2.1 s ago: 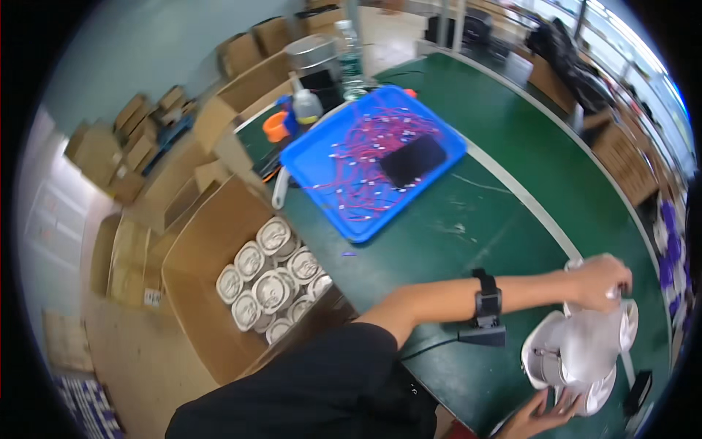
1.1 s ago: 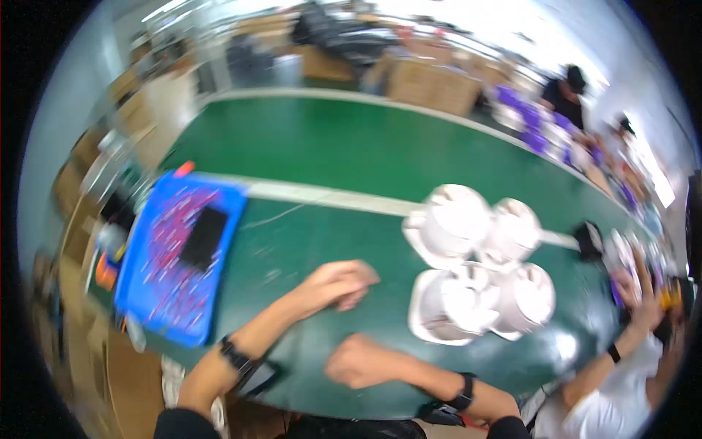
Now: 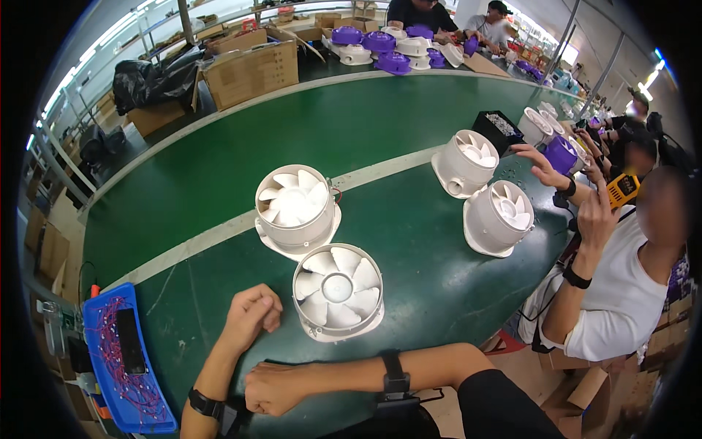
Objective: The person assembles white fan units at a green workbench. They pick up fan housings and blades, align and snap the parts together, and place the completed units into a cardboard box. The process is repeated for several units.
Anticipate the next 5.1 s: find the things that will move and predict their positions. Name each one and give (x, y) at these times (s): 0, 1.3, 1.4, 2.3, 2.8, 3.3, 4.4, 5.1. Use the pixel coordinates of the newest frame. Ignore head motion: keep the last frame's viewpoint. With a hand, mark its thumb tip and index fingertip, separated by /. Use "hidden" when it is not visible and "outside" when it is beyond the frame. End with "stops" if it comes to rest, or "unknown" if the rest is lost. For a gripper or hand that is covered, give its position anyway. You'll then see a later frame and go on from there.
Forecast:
left hand: (270, 295)/(276, 308) (286, 323)/(284, 325) (286, 323)/(284, 325) (291, 323)/(288, 324) (299, 328)/(302, 324) (300, 310)/(284, 268) outside (233, 430)/(230, 430)
right hand: (269, 406)/(271, 407) (267, 406)/(269, 406) (267, 406)/(269, 406) (270, 405)/(270, 408) (271, 405)/(273, 407) (280, 402)/(281, 404) (285, 382)/(289, 386) (280, 397)/(282, 400)

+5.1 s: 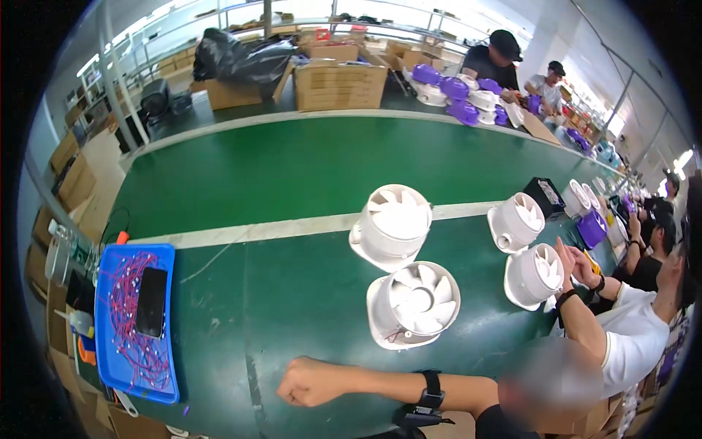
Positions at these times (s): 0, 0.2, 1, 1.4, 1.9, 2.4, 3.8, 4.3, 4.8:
white fan unit with red wires: hidden hidden (282, 244) (314, 257) (304, 294) (327, 301) (307, 268) (309, 272) (309, 266)
left hand: (217, 416)/(213, 415) (210, 413)/(208, 410) (238, 256)/(252, 245) (269, 261)/(281, 241) (263, 277)/(260, 209) (319, 365)/(324, 283) (278, 283)/(265, 244) (288, 286)/(260, 245) (270, 273)/(261, 242)
right hand: (301, 398)/(303, 401) (296, 399)/(297, 404) (332, 266)/(300, 263) (362, 260)/(331, 255) (362, 262)/(325, 256) (358, 269)/(318, 255) (346, 265)/(351, 243) (319, 296)/(350, 239) (322, 286)/(346, 234)

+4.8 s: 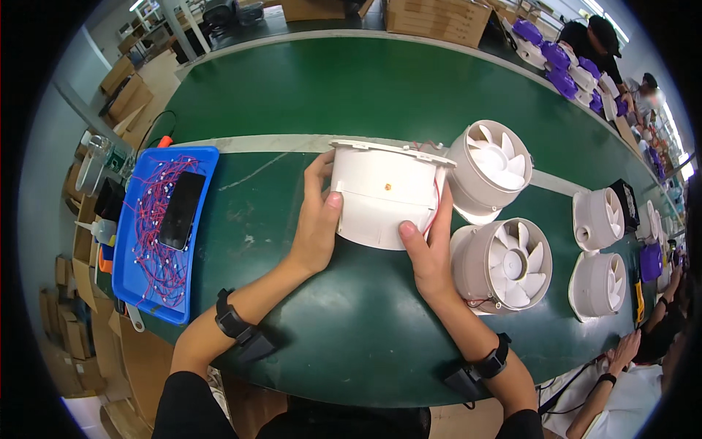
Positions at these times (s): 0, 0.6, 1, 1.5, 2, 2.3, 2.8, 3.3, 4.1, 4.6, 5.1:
left hand: (337, 192)/(331, 154) (334, 193)/(331, 153) (335, 191)/(331, 153) (335, 191)/(333, 152) (328, 184)/(333, 151) (344, 199)/(333, 152) (338, 192)/(330, 150) (340, 190)/(334, 149) (327, 178)/(336, 152) (327, 182)/(333, 152) (328, 176)/(336, 152)

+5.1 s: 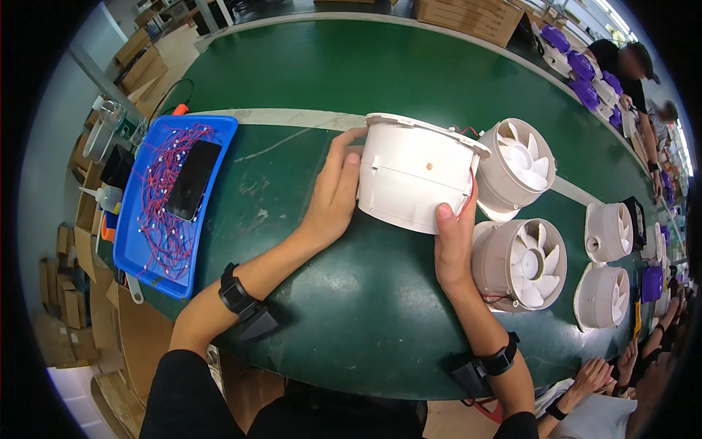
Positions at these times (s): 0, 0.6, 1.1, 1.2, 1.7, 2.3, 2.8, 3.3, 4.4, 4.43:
white fan unit with red wires: (420, 173) (405, 184) (398, 175) (396, 175) (396, 175) (406, 174) (399, 176) (416, 176) (419, 186) (419, 185)
left hand: (355, 154)/(364, 131) (339, 154)/(338, 132) (397, 187)/(341, 111) (391, 184)/(336, 112) (346, 160)/(335, 111) (343, 143)/(357, 129) (354, 171)/(361, 142) (396, 205)/(353, 122) (352, 155)/(386, 152) (352, 155)/(386, 152)

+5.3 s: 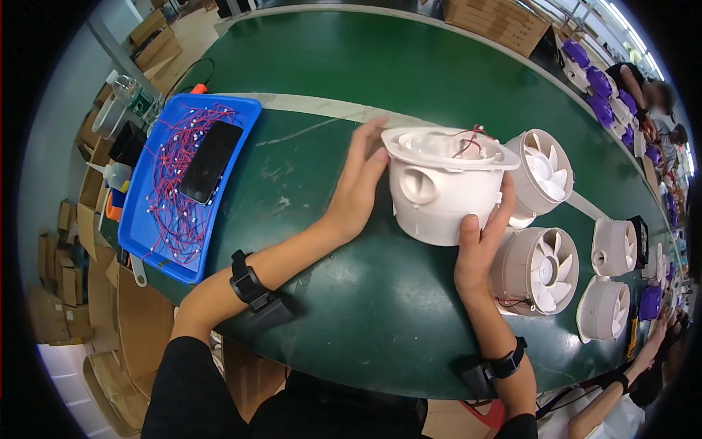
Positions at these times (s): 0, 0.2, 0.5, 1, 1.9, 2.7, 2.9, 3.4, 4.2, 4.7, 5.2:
left hand: (382, 145)/(389, 119) (416, 187)/(387, 117) (406, 184)/(392, 121) (407, 192)/(395, 120) (409, 186)/(390, 116) (412, 190)/(399, 121) (413, 193)/(404, 123) (411, 184)/(403, 138) (415, 176)/(412, 139) (400, 174)/(396, 112) (411, 192)/(414, 131)
right hand: (492, 215)/(504, 171) (434, 220)/(504, 173) (425, 223)/(504, 172) (433, 220)/(505, 170) (430, 218)/(504, 171) (434, 213)/(507, 169) (440, 212)/(511, 168) (433, 216)/(505, 170) (449, 212)/(509, 170) (426, 218)/(501, 170) (446, 209)/(508, 165)

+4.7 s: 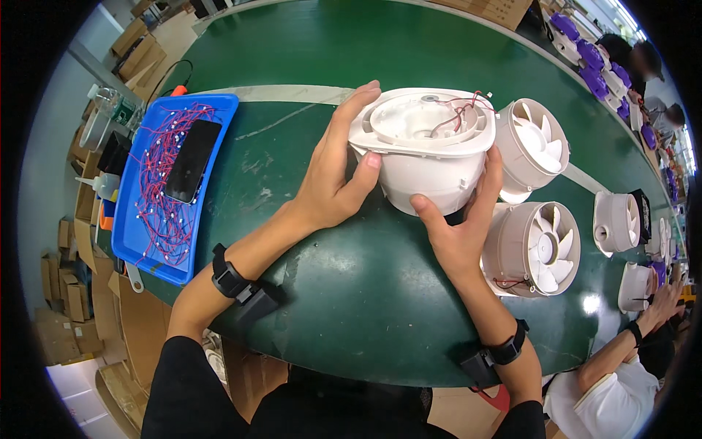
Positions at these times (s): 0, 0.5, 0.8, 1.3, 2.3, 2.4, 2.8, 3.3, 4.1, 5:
white fan unit with red wires: (424, 149) (438, 151) (429, 152) (438, 153) (425, 151) (425, 151) (430, 151) (411, 146) (399, 154) (400, 157)
left hand: (377, 153)/(369, 89) (392, 172)/(389, 107) (386, 163)/(383, 120) (396, 166)/(384, 112) (360, 153)/(369, 124) (358, 155)/(370, 123) (360, 137)/(374, 114) (398, 150)/(370, 94) (368, 118)/(366, 93) (369, 114)/(376, 89)
right hand: (412, 198)/(489, 142) (431, 187)/(497, 137) (419, 194)/(492, 138) (431, 189)/(499, 137) (412, 198)/(489, 141) (412, 197)/(489, 140) (425, 189)/(497, 139) (475, 178)/(467, 141) (459, 199)/(461, 136) (453, 198)/(458, 139)

